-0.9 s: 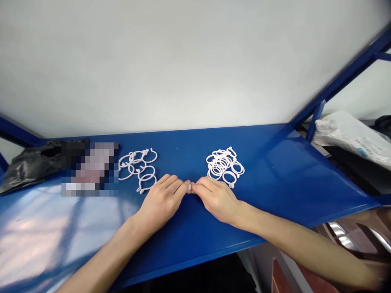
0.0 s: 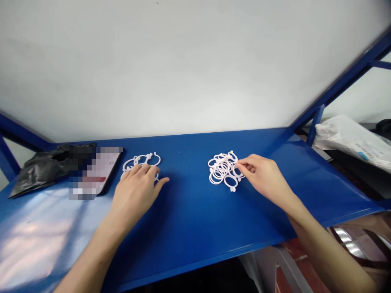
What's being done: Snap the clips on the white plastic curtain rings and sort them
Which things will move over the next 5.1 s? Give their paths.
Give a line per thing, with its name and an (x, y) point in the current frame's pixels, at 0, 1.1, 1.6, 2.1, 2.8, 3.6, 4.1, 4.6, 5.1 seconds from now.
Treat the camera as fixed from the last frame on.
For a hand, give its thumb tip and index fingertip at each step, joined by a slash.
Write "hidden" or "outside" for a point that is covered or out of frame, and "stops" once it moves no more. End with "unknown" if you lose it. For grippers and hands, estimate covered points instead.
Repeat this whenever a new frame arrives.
white plastic curtain ring: hidden (188, 178) (188, 183) (188, 186) (237, 160) hidden hidden hidden hidden
white plastic curtain ring: (140, 161) (140, 161) (140, 161) (140, 161) (162, 167) (187, 173) (190, 182) (193, 188) (193, 191)
left hand: (167, 177)/(159, 175) (190, 189)/(194, 191) (185, 179)/(188, 181) (181, 184)/(187, 190) (159, 167)/(158, 165) (188, 184)/(190, 183) (187, 181)/(189, 177) (187, 188)/(192, 191) (188, 188)/(194, 191)
right hand: (237, 164)/(236, 167) (195, 180)/(191, 173) (195, 184)/(190, 183) (193, 191)/(188, 192) (235, 157)/(234, 159) (198, 181)/(197, 175) (196, 187)/(193, 185) (198, 190)/(191, 191) (196, 192)/(191, 195)

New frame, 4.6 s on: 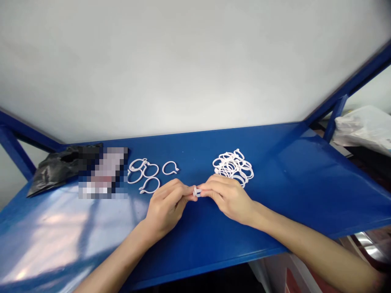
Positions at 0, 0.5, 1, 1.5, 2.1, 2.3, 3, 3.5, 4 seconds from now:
white plastic curtain ring: (197, 192) (198, 194) (244, 161) hidden hidden hidden hidden hidden hidden
white plastic curtain ring: (169, 168) (169, 168) (171, 167) (179, 174) (195, 187) (194, 185) (207, 171) (248, 165) hidden
white plastic curtain ring: (151, 171) (151, 171) (151, 171) (151, 171) (151, 171) (151, 171) (151, 171) (164, 170) (179, 169)
left hand: (191, 190)/(196, 194) (192, 190)/(199, 193) (175, 174)/(179, 168) (176, 172)/(182, 166) (189, 185)/(193, 175) (192, 181)/(194, 177) (184, 175)/(184, 165) (157, 170)/(158, 166) (175, 172)/(179, 164)
right hand: (203, 193)/(195, 194) (201, 194)/(196, 197) (242, 159)/(241, 162) (241, 152)/(235, 152) (201, 189)/(196, 183) (200, 191)/(194, 186) (211, 176)/(207, 170) (244, 162)/(242, 163) (219, 167)/(216, 163)

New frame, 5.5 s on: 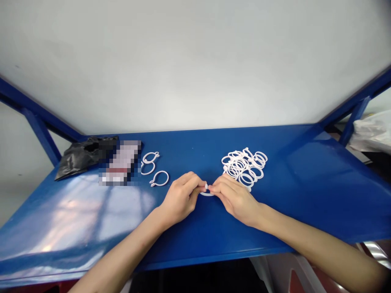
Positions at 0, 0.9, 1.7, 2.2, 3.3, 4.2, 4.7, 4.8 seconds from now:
white plastic curtain ring: (206, 190) (254, 158) hidden hidden hidden hidden hidden hidden
white plastic curtain ring: (161, 178) (178, 177) (205, 188) (208, 184) (254, 158) hidden hidden hidden
white plastic curtain ring: (147, 168) (147, 168) (147, 168) (147, 168) hidden (143, 170) (185, 170) (198, 180)
white plastic curtain ring: (150, 158) (150, 158) (150, 158) (150, 158) hidden (143, 162) (184, 168) (196, 177)
left hand: (201, 183)/(205, 190) (174, 169)/(173, 172) (200, 180)/(199, 186) (203, 181)/(204, 184) (165, 161)/(164, 159) (137, 161)/(144, 154) (183, 171)/(187, 164) (191, 179)/(196, 172)
right hand: (214, 191)/(211, 196) (247, 153)/(242, 155) (213, 188)/(205, 186) (211, 187)/(209, 185) (246, 152)/(249, 155) (232, 158)/(232, 163) (218, 177)/(216, 176) (215, 183)/(212, 176)

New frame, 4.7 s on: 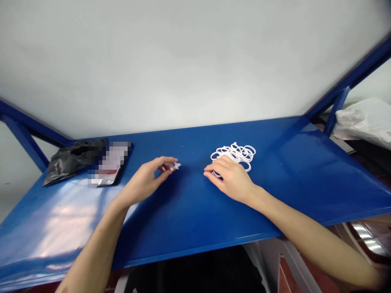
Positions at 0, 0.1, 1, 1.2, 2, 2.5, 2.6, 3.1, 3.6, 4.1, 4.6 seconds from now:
white plastic curtain ring: (173, 167) (185, 176) (191, 179) (191, 182) (239, 161) hidden hidden hidden hidden hidden hidden
white plastic curtain ring: (173, 166) (184, 174) (192, 177) (191, 178) (191, 173) (191, 175) (198, 179) (198, 181) (205, 176) (249, 155) hidden
left hand: (173, 169)/(177, 161) (180, 176)/(185, 169) (192, 178)/(189, 177) (193, 180)/(191, 183) (191, 180)/(196, 174) (191, 178)/(198, 172) (193, 181)/(198, 172) (196, 182)/(200, 177) (194, 176)/(198, 162) (181, 169)/(177, 156) (181, 168)/(179, 158)
right hand: (206, 172)/(205, 172) (203, 178)/(200, 172) (200, 184)/(193, 181) (201, 187)/(194, 187) (235, 163)/(233, 169) (216, 166)/(213, 165) (207, 179)/(202, 171) (201, 184)/(200, 185) (206, 171)/(205, 172) (247, 155)/(248, 157) (237, 149)/(238, 151)

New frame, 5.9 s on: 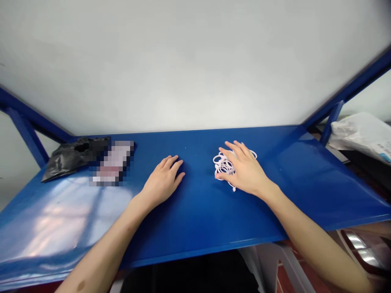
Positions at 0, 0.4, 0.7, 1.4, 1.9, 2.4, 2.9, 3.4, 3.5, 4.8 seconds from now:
bunch of white curtain rings: (232, 166) (229, 164) (229, 161) (228, 157) (234, 156) (231, 157) (232, 157) (232, 156) (231, 156) (235, 155)
white plastic curtain ring: hidden hidden hidden (212, 169) (212, 169) (212, 169) (212, 169) (212, 169) (212, 169) (199, 178)
left hand: (183, 173)/(182, 162) (183, 173)/(182, 162) (183, 173)/(182, 162) (183, 174)/(182, 162) (182, 174)/(180, 162) (182, 174)/(181, 162) (182, 174)/(181, 162) (182, 174)/(181, 162) (182, 174)/(182, 162) (195, 183)/(198, 191)
right hand: (214, 175)/(218, 150) (212, 167)/(215, 149) (216, 157)/(219, 150) (230, 143)/(237, 150) (237, 140)/(239, 144) (235, 152)/(229, 146) (219, 165)/(214, 148) (218, 163)/(218, 142) (217, 164)/(215, 145) (206, 183)/(206, 186)

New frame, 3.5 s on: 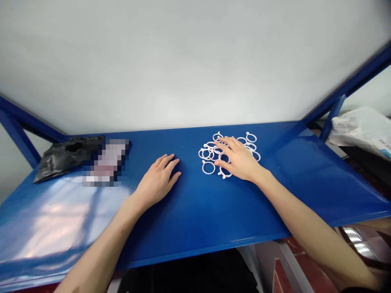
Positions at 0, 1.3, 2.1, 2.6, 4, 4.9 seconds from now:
white plastic curtain ring: (208, 168) (195, 177) (158, 157) stops
white plastic curtain ring: hidden (203, 154) (203, 154) (200, 154) (156, 159) (157, 160)
pair of white curtain rings: hidden hidden hidden hidden (229, 171) (208, 178)
left hand: (179, 172)/(179, 161) (191, 182)/(195, 190) (180, 168)/(183, 164) (184, 172)/(186, 169) (164, 159)/(161, 158) (198, 185)/(203, 182)
right hand: (215, 162)/(213, 143) (203, 182)/(203, 185) (211, 159)/(209, 161) (198, 155)/(200, 156) (231, 171)/(226, 164) (218, 176)/(209, 176)

